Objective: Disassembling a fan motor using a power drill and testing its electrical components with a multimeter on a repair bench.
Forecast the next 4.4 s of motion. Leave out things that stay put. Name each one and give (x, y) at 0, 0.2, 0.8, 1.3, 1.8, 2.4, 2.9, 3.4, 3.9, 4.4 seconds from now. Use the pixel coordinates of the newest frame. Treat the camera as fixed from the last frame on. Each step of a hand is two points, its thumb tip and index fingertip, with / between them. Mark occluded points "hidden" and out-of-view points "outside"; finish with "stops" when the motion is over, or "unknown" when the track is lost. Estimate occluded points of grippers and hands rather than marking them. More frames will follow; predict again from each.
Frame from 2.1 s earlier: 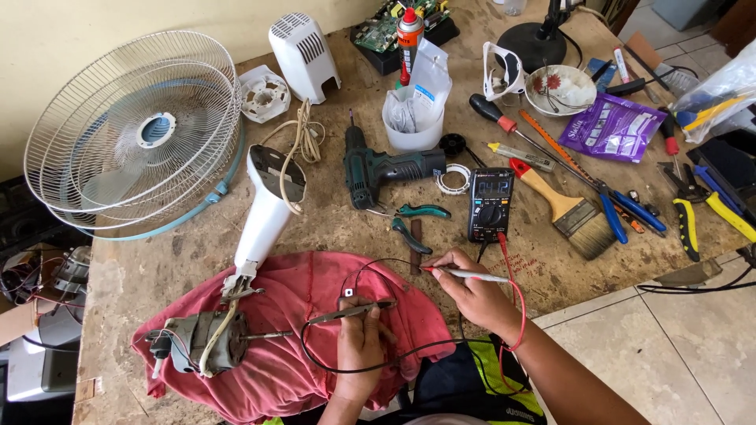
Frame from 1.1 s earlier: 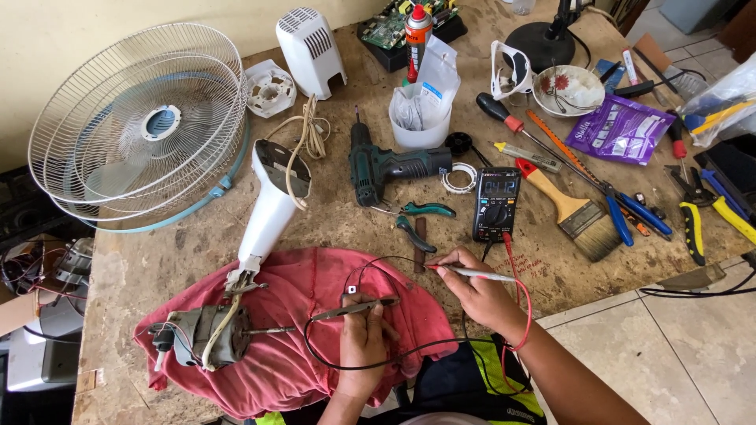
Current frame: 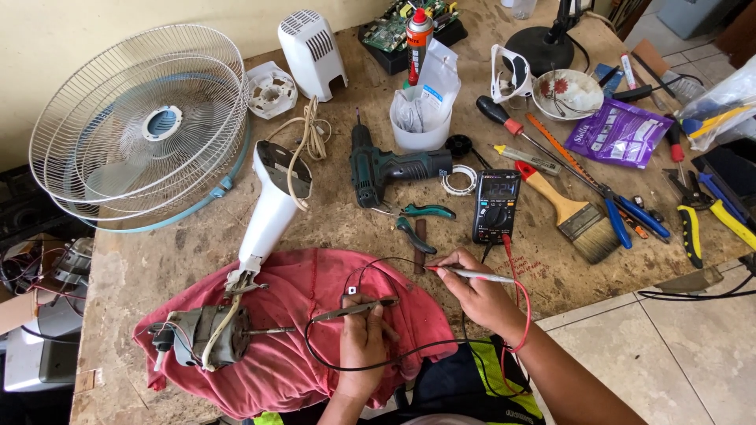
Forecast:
black multimeter probe: (354, 308) (354, 308) (355, 309) (372, 322) (388, 333) (386, 330) (387, 334) (413, 288) (397, 289) (397, 289)
red and grey multimeter probe: (474, 274) (474, 274) (471, 274) (464, 275) (464, 275) (468, 274) (480, 285) (448, 288) (452, 301) (452, 301)
small grey plastic bag of parts: (410, 113) (410, 113) (410, 113) (410, 113) (410, 113) (410, 113) (410, 113) (410, 113) (408, 111) (366, 194)
left hand: (376, 307)/(374, 309) (377, 307)/(375, 309) (377, 308)/(376, 309) (382, 311)/(381, 303) (394, 317)/(391, 301) (393, 317)/(391, 301) (392, 321)/(388, 309) (398, 264)/(407, 248) (380, 271)/(381, 255) (350, 229)/(328, 198)
right hand: (441, 272)/(438, 272) (442, 272)/(439, 273) (441, 273)/(438, 272) (441, 272)/(438, 271) (439, 272)/(432, 270) (441, 272)/(437, 271) (447, 275)/(445, 273) (453, 250)/(423, 236) (417, 106)/(424, 105) (386, 209)/(393, 200)

